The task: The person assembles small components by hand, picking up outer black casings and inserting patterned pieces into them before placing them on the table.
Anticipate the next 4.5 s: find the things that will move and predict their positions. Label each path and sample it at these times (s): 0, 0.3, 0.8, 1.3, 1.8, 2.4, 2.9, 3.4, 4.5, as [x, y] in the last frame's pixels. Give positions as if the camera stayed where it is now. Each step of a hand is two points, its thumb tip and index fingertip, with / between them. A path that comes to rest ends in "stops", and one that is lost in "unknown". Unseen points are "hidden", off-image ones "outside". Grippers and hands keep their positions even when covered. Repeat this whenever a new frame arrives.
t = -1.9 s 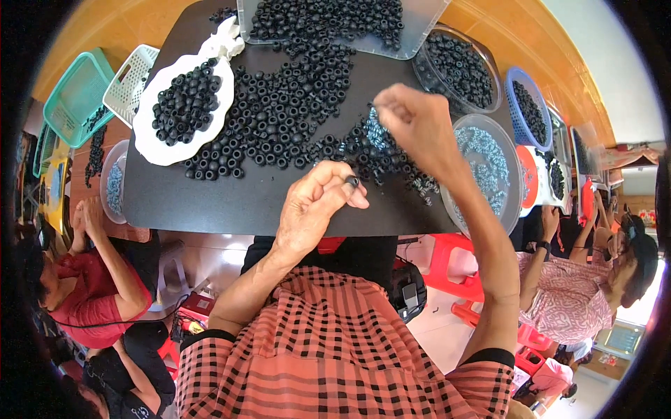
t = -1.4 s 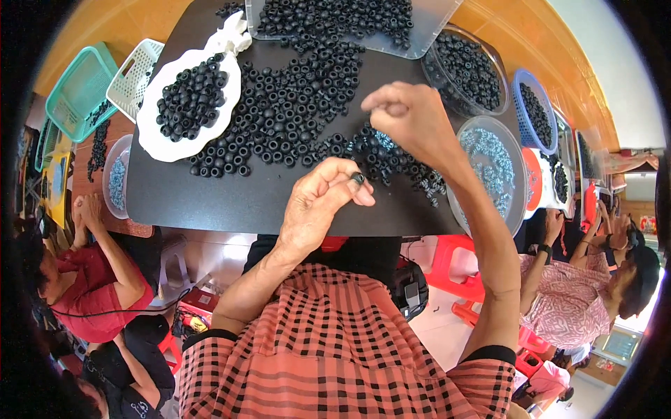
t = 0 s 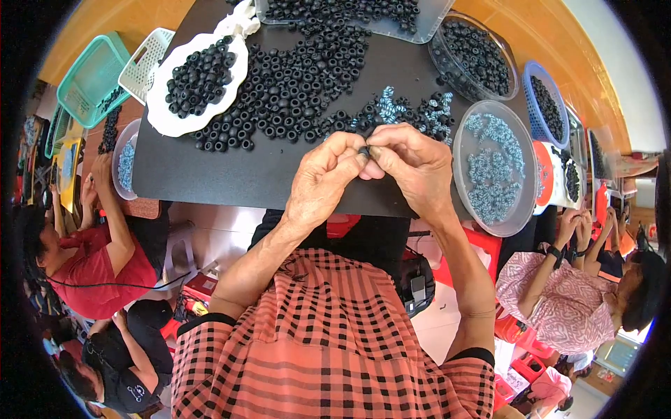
black round casing: hidden hidden hidden hidden hidden hidden [366, 70] [354, 132] [371, 172]
left hand: [358, 154]/[368, 149] [359, 155]/[367, 153] [357, 152]/[369, 143] [348, 147]/[363, 141] [344, 138]/[362, 140] [355, 150]/[371, 154] [361, 159]/[375, 163] [339, 135]/[356, 135] [365, 169]/[374, 175]
right hand: [375, 150]/[372, 141] [371, 154]/[369, 144] [366, 166]/[365, 141] [352, 153]/[358, 135] [361, 155]/[368, 135] [483, 53]/[490, 43] [370, 77]/[361, 64] [361, 144]/[362, 125] [495, 146]/[492, 139]

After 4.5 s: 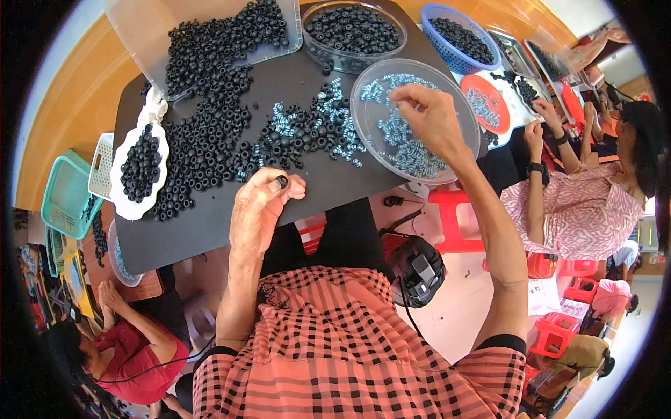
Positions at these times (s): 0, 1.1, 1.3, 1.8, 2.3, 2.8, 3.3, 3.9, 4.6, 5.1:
black round casing: [281, 182] [281, 171] [282, 171] [281, 175] [282, 171] [270, 169] [271, 167] [269, 168] [269, 169] [273, 164]
small black plunger insert: hidden hidden hidden hidden hidden [264, 148] [270, 154] [278, 161] hidden hidden
left hand: [272, 182]/[287, 183] [272, 175]/[288, 169] [274, 176]/[290, 168] [279, 176]/[292, 171] [278, 177]/[290, 174] [264, 172]/[277, 168] [266, 171]/[278, 167] [262, 171]/[277, 167] [268, 171]/[281, 169] [262, 172]/[277, 161]
right hand: [403, 100]/[397, 95] [342, 131]/[335, 120] [303, 162]/[293, 150] [292, 173]/[277, 162] [262, 101]/[254, 94] [273, 146]/[264, 138] [293, 177]/[292, 172] [284, 166]/[274, 157] [280, 163]/[273, 156] [280, 175]/[265, 149]

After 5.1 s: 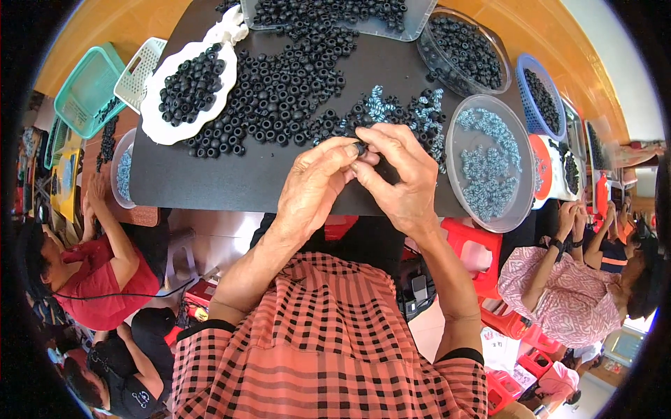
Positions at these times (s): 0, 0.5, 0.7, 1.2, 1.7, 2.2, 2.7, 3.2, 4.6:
black round casing: hidden hidden hidden hidden hidden hidden [341, 79] [343, 93] [370, 157]
left hand: [345, 151]/[363, 146] [347, 150]/[364, 147] [344, 147]/[365, 149] [362, 166]/[369, 168] [365, 171]/[372, 173] [365, 171]/[372, 170] [363, 171]/[371, 169] [354, 163]/[366, 166] [354, 152]/[371, 159]
right hand: [360, 162]/[361, 131] [361, 158]/[361, 136] [364, 160]/[368, 135] [460, 43]/[465, 34] [347, 81]/[340, 71] [362, 76]/[353, 66] [347, 85]/[338, 73] [351, 104]/[344, 83] [368, 167]/[373, 144]

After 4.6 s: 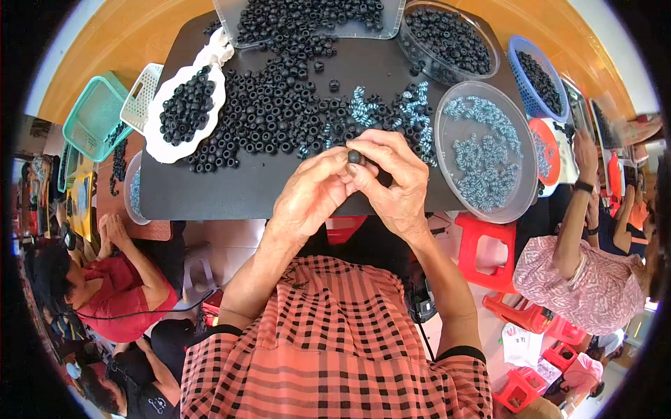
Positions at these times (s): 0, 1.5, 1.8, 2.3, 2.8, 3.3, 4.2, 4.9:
black round casing: [354, 157] [343, 161] [340, 159] [336, 162] [342, 163] [341, 164] [343, 167] [354, 165]
left hand: [338, 154]/[356, 159] [338, 171]/[341, 150] [336, 167]/[340, 147] [330, 165]/[341, 155] [337, 166]/[347, 159] [336, 166]/[348, 162] [340, 168]/[349, 166] [350, 168]/[358, 163]
right hand: [353, 167]/[354, 144] [354, 166]/[356, 154] [353, 163]/[355, 151] [473, 146]/[473, 133] [490, 135]/[486, 127] [492, 141]/[491, 134] [482, 142]/[480, 131] [361, 169]/[362, 157]

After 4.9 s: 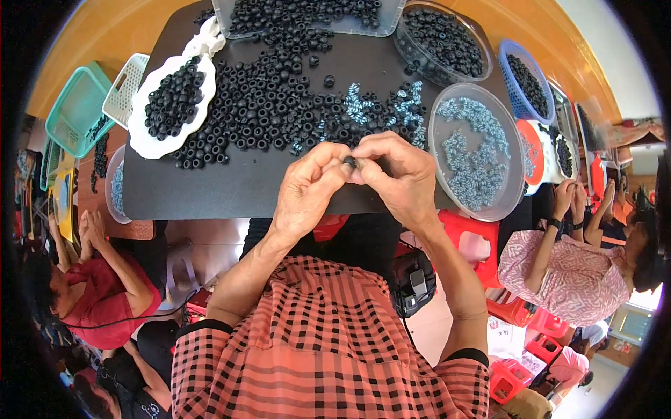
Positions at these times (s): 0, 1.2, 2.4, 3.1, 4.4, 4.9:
black round casing: [349, 162] [349, 161] [332, 151] [333, 155] [335, 144] [332, 147]
left hand: [345, 165]/[353, 161] [343, 166]/[355, 162] [324, 153]/[339, 151] [330, 156]/[341, 150] [322, 145]/[332, 138] [319, 144]/[336, 144]
right hand: [357, 166]/[358, 155] [332, 84]/[326, 78] [351, 150]/[343, 141] [350, 155]/[345, 144] [337, 153]/[335, 125] [331, 159]/[331, 132]

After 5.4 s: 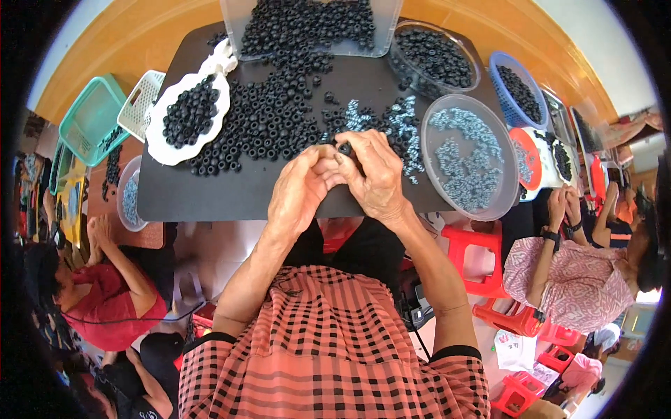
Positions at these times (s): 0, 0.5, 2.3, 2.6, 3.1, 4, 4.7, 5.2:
black round casing: hidden hidden [324, 112] [325, 148] [334, 166] [331, 166] [338, 166] [342, 170]
left hand: [309, 149]/[331, 152] [313, 157]/[337, 162] [338, 165]/[354, 169] [311, 148]/[323, 138] [328, 166]/[336, 151] [327, 168]/[335, 159] [334, 167]/[341, 164] [336, 169]/[345, 163]
right hand: [340, 155]/[342, 137] [403, 91]/[408, 79] [330, 121]/[324, 109] [329, 156]/[321, 136] [347, 173]/[342, 156] [463, 130]/[457, 121] [452, 134]/[449, 128] [353, 167]/[344, 165]

